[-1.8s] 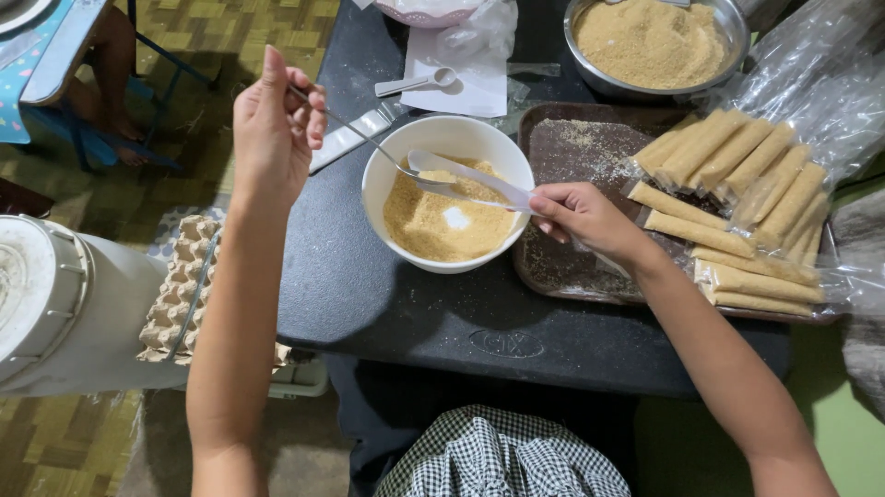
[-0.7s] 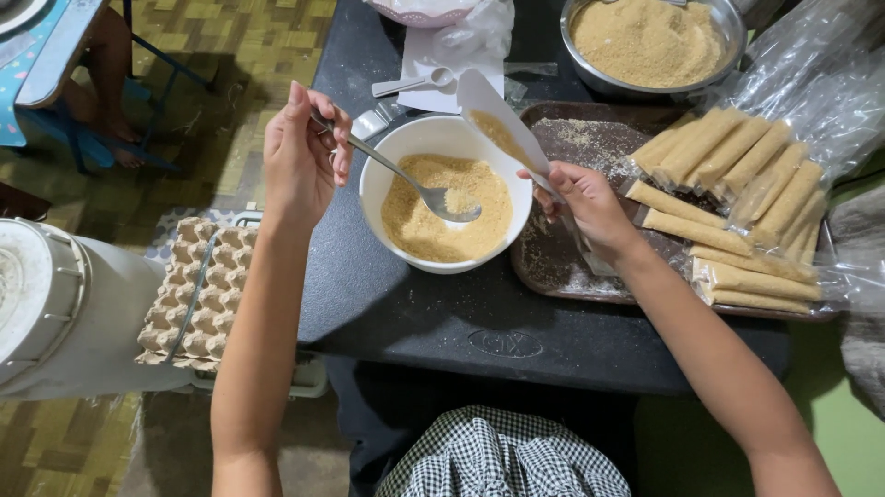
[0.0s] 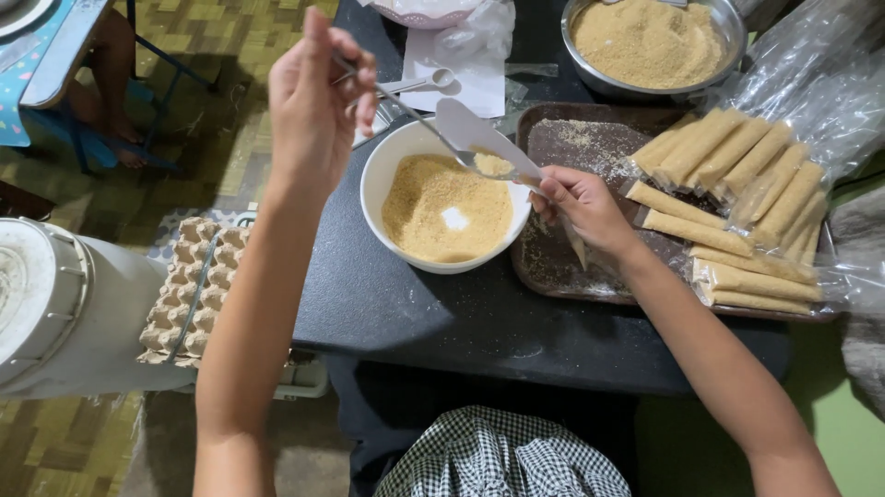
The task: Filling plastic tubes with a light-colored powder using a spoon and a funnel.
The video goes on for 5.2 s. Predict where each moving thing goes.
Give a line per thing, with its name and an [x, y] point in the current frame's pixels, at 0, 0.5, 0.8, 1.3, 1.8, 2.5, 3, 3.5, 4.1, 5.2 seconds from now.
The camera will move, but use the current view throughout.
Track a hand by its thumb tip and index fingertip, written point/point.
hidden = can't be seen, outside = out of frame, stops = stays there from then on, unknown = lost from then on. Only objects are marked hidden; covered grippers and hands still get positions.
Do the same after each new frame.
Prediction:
metal spoon: [431, 128] [448, 111] [420, 104] [404, 118] [380, 153] [400, 159] [441, 172] [456, 189] [410, 189] [419, 174]
white paper funnel: [487, 144] [482, 148] [483, 148] [495, 137] [531, 111] [588, 66] [823, 57] [648, 90] [520, 115] [465, 184]
clear plastic tube with powder: [577, 243] [581, 247] [581, 246] [582, 244] [580, 235] [588, 222] [650, 209] [678, 211] [612, 247] [580, 254]
left hand: [312, 25]/[362, 61] [368, 4]/[400, 42] outside/[343, 30] [276, 28]/[309, 61] [268, 71]/[299, 102] [364, 99]/[382, 133] [412, 115]/[427, 144] [430, 146]/[446, 173] [317, 139]/[357, 152] [318, 93]/[357, 124]
right hand: [543, 183]/[531, 201] [542, 184]/[535, 208] [543, 183]/[530, 202] [550, 171]/[524, 187] [579, 163]/[541, 164] [607, 141]/[575, 141] [785, 87]/[750, 76] outside [578, 148]/[561, 163] [522, 191]/[506, 203]

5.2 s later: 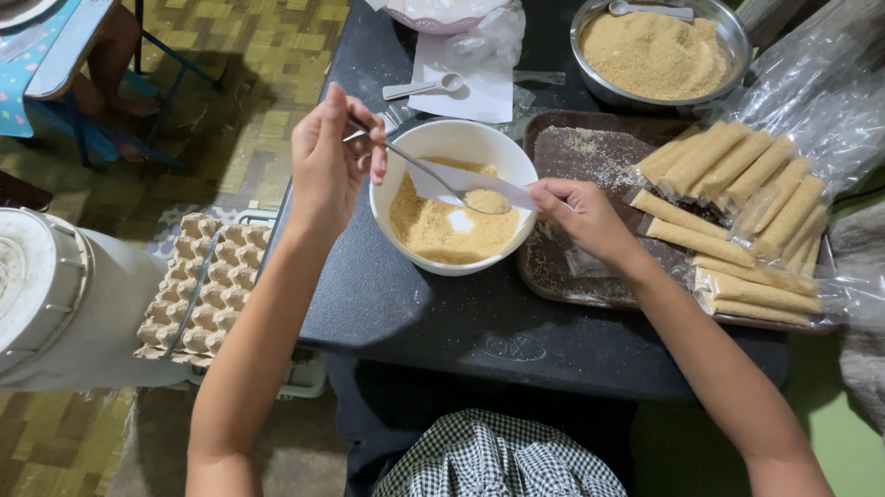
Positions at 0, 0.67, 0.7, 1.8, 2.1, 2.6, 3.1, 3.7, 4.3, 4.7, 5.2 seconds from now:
metal spoon: [431, 175] [405, 156] [402, 155] [397, 152] [403, 158] [422, 158] [455, 141] [400, 120] [392, 142] [415, 159] [404, 160]
white paper funnel: [474, 186] [479, 179] [479, 178] [522, 129] [530, 126] [499, 151] [484, 174] [493, 166] [563, 108] [620, 80] [839, 78]
clear plastic tube with powder: [586, 260] [585, 261] [585, 261] [575, 251] [575, 251] [575, 252] [576, 255] [575, 251] [577, 231] [592, 226] [670, 219]
left hand: [336, 92]/[372, 123] [296, 71]/[334, 104] [291, 70]/[329, 102] [275, 80]/[303, 108] [275, 81]/[306, 111] [281, 64]/[326, 100] [366, 43]/[400, 88] [259, 33]/[302, 65] [261, 74]/[295, 102] [355, 96]/[382, 126] [338, 99]/[367, 126]
right hand: [531, 195]/[514, 207] [539, 194]/[518, 207] [539, 194]/[518, 206] [567, 162]/[539, 163] [575, 164]/[539, 167] [556, 175]/[529, 191] [546, 187]/[526, 205] [553, 183]/[531, 204] [596, 164]/[552, 159] [613, 149]/[592, 136] [832, 103]/[770, 79]

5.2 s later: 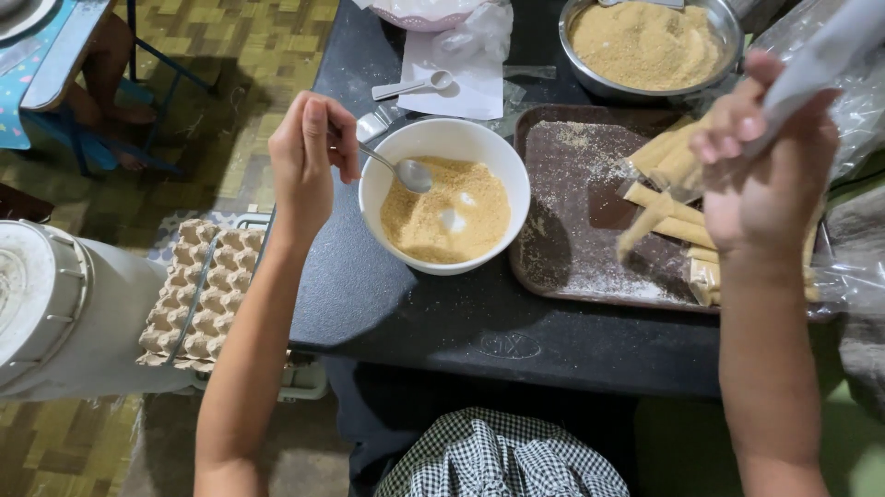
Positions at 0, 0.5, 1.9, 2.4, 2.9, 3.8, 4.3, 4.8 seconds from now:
metal spoon: [387, 163] [406, 175] [431, 170] [431, 162] [399, 148] [407, 174] stops
white paper funnel: [819, 66] [641, 55] [475, 179] [473, 181] [479, 174] [506, 136] [517, 128] [535, 120]
clear plastic tube with powder: [655, 214] [649, 239] [582, 255] [581, 253] [580, 252] [581, 234] [568, 229] [558, 222]
left hand: [317, 104]/[349, 130] [363, 129]/[383, 151] [326, 90]/[361, 121] [327, 68]/[365, 105] [272, 70]/[316, 101] [310, 109]/[348, 127] stops
right hand: [811, 92]/[750, 69] [699, 118]/[653, 128] [531, 197]/[516, 212] [530, 196]/[521, 223] [533, 193]/[519, 212] [553, 166]/[545, 191] [560, 160]/[532, 172] [562, 165]/[529, 170]

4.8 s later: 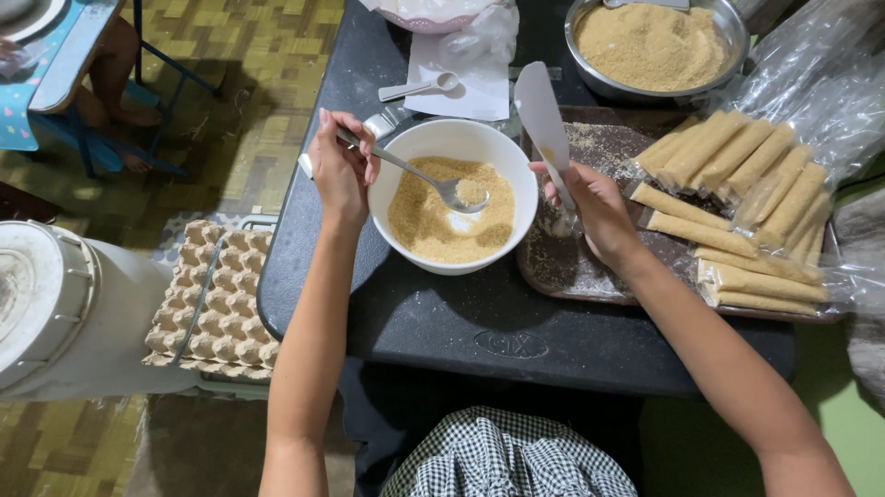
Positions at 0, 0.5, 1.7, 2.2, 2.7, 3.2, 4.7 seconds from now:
metal spoon: [415, 171] [415, 170] [425, 182] [430, 173] [407, 163] [408, 163] [395, 165]
white paper funnel: [542, 121] [604, 65] [466, 183] [467, 185] [499, 135] [537, 100] [826, 53]
clear plastic tube with powder: [566, 224] [593, 227] [546, 235] [549, 235] [558, 232] [558, 231] [668, 195]
left hand: [320, 112]/[359, 126] [318, 112]/[356, 126] [311, 118]/[352, 137] [318, 115]/[357, 133] [281, 120]/[319, 126] [281, 117]/[319, 126] [299, 116]/[347, 125]
right hand: [570, 166]/[536, 171] [609, 125]/[572, 126] [518, 198]/[502, 207] [523, 187]/[503, 208] [548, 165]/[522, 174] [571, 145]/[534, 145] [829, 68]/[793, 31]

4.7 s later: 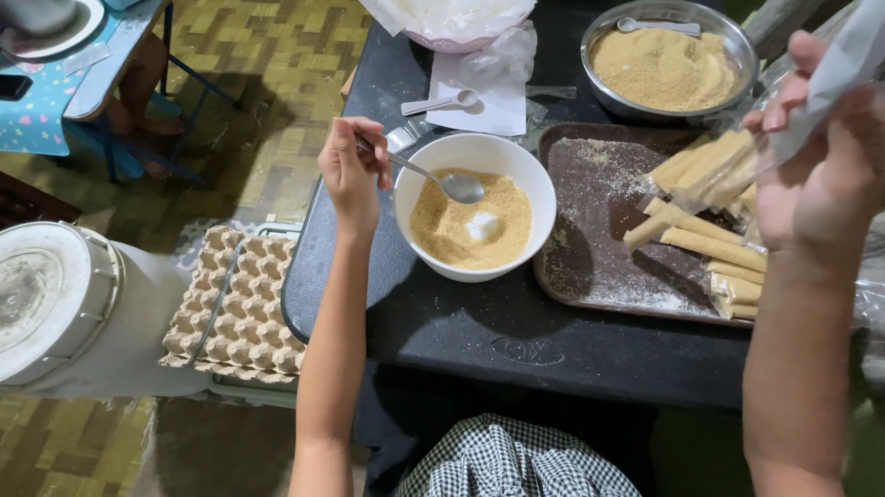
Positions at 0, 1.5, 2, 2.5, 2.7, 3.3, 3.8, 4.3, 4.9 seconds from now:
metal spoon: [425, 173] [434, 206] [452, 201] [458, 196] [447, 190] [424, 174] [415, 172] stops
white paper funnel: [832, 76] [505, 166] [490, 188] [487, 199] [489, 197] [496, 192] [518, 162] [522, 155] [530, 149]
clear plastic tube with powder: [684, 204] [570, 239] stops
left hand: [339, 125]/[381, 135] [369, 131]/[406, 160] [349, 128]/[383, 149] [352, 129]/[384, 152] [336, 124]/[367, 144] [314, 124]/[343, 135] [306, 128]/[333, 135] stops
right hand: [835, 90]/[802, 56] [554, 194]/[531, 201] [544, 204]/[523, 206] [544, 208]/[523, 227] [546, 206]/[523, 224] [551, 202]/[531, 222] [566, 185]/[542, 197] [569, 183]/[544, 189] [573, 182]/[549, 185]

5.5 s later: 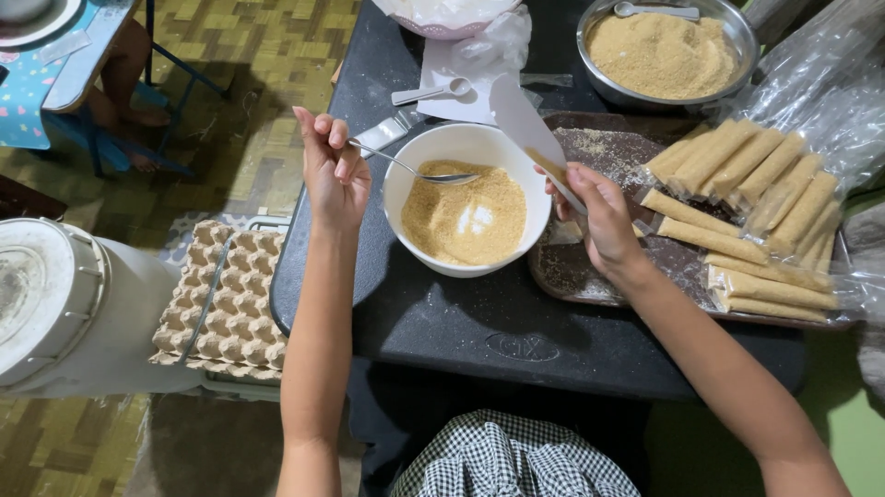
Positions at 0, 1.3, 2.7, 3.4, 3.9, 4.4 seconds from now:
white paper funnel: [530, 135] [564, 75] [609, 67] [600, 70] [596, 73] [655, 43]
clear plastic tube with powder: [568, 232] [583, 232] [589, 227] [589, 227] [590, 228] [607, 209]
left hand: [294, 118]/[322, 127] [295, 117]/[324, 126] [300, 115]/[333, 127] [311, 113]/[343, 128] stops
right hand: [572, 171]/[544, 170] [606, 129]/[562, 117] [632, 114]/[584, 114] [572, 158]/[562, 133] [563, 159]/[553, 136] [594, 128]/[579, 106]

